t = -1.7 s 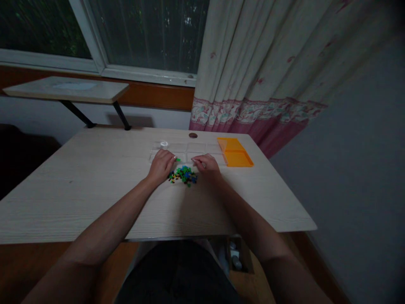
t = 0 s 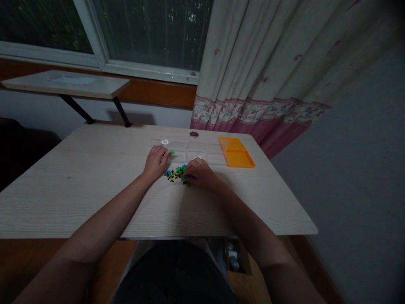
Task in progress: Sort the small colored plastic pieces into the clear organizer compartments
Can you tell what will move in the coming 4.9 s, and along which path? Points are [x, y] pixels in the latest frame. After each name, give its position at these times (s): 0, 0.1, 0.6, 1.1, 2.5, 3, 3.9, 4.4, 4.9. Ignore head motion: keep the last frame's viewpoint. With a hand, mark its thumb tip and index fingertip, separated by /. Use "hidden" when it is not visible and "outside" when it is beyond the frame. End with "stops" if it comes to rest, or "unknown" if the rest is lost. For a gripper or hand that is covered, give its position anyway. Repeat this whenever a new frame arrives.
small green plastic piece: hidden hidden hidden hidden hidden hidden [183, 166] [178, 157] [172, 153]
left hand: [170, 152]/[170, 157] [170, 152]/[170, 157] [171, 153]/[170, 157] [171, 153]/[170, 158] [170, 154]/[167, 155] [170, 155]/[168, 155] [186, 168]/[186, 163] [179, 159]/[177, 159] [173, 154]/[171, 156]
right hand: [185, 181]/[184, 177] [184, 181]/[184, 176] [185, 177]/[186, 174] [188, 171]/[189, 170] [194, 163]/[194, 164] [193, 164]/[193, 163] [187, 164]/[189, 166] [190, 163]/[188, 165] [189, 171]/[184, 168]

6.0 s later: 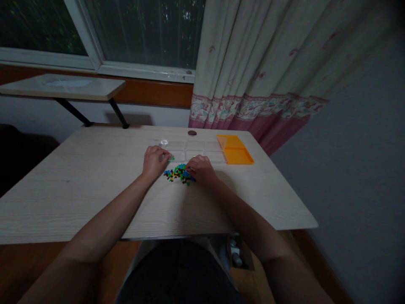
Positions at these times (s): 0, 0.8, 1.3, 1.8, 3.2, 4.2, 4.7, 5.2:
small green plastic piece: hidden hidden [182, 163] [171, 151] hidden hidden hidden hidden
small green plastic piece: hidden hidden hidden hidden [182, 164] [172, 156] stops
left hand: [170, 155]/[169, 155] [177, 161]/[179, 158] [181, 164]/[181, 162] [172, 154]/[168, 156] [179, 161]/[181, 160] [171, 155]/[171, 157] stops

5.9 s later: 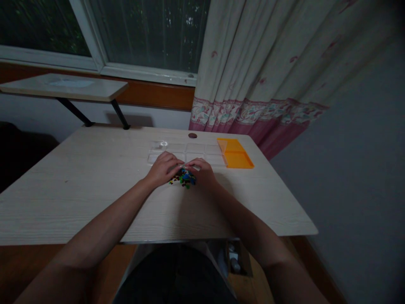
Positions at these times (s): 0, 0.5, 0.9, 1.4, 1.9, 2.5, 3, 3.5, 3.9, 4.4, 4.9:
left hand: [181, 167]/[184, 164] [184, 170]/[183, 168] [180, 163]/[178, 167] [171, 156]/[170, 163] [171, 156]/[170, 161] [170, 157]/[171, 155] [174, 160]/[177, 157] [184, 171]/[184, 168] [180, 164]/[179, 164] [174, 158]/[174, 163] [174, 159]/[174, 162]
right hand: [186, 166]/[185, 167] [185, 166]/[184, 170] [188, 163]/[186, 166] [194, 168]/[193, 169] [193, 170]/[193, 171] [192, 167]/[192, 167] [189, 166]/[189, 166] [185, 168]/[185, 170] [190, 164]/[189, 166] [192, 168]/[192, 168] [192, 171]/[193, 170]

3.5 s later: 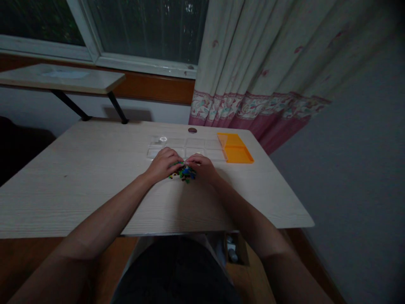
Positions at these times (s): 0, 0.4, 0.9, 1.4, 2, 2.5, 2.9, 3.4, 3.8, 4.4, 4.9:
small green plastic piece: hidden [179, 159] [174, 154] [174, 156] [173, 157] [174, 155] [173, 155] [170, 152] hidden hidden hidden
left hand: [183, 166]/[183, 162] [179, 159]/[179, 158] [174, 153]/[173, 157] [173, 153]/[173, 157] [173, 153]/[174, 156] [173, 153]/[171, 154] [173, 153]/[172, 153] [169, 153]/[172, 150] [177, 158]/[181, 155] [183, 164]/[185, 161] [179, 160]/[180, 159]
right hand: [185, 162]/[185, 164] [189, 159]/[188, 161] [192, 163]/[191, 163] [192, 165]/[192, 165] [194, 166]/[193, 167] [193, 167]/[192, 167] [193, 169]/[192, 168] [193, 165]/[193, 165] [190, 161]/[189, 162] [185, 161]/[184, 164] [183, 165]/[181, 166]

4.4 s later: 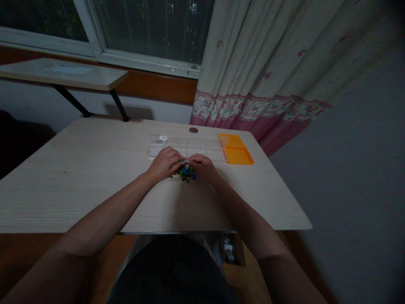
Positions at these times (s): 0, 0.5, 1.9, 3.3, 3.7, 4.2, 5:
left hand: [184, 164]/[186, 161] [180, 159]/[181, 158] [172, 151]/[169, 155] [181, 161]/[184, 159] [183, 163]/[182, 162] [177, 155]/[176, 156] [172, 151]/[171, 153]

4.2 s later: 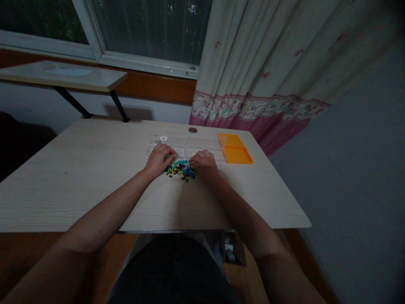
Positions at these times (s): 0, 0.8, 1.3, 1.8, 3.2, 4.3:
left hand: [176, 155]/[175, 155] [171, 151]/[171, 152] [173, 152]/[175, 151] [184, 163]/[186, 159] [175, 153]/[174, 153] [169, 150]/[171, 148]

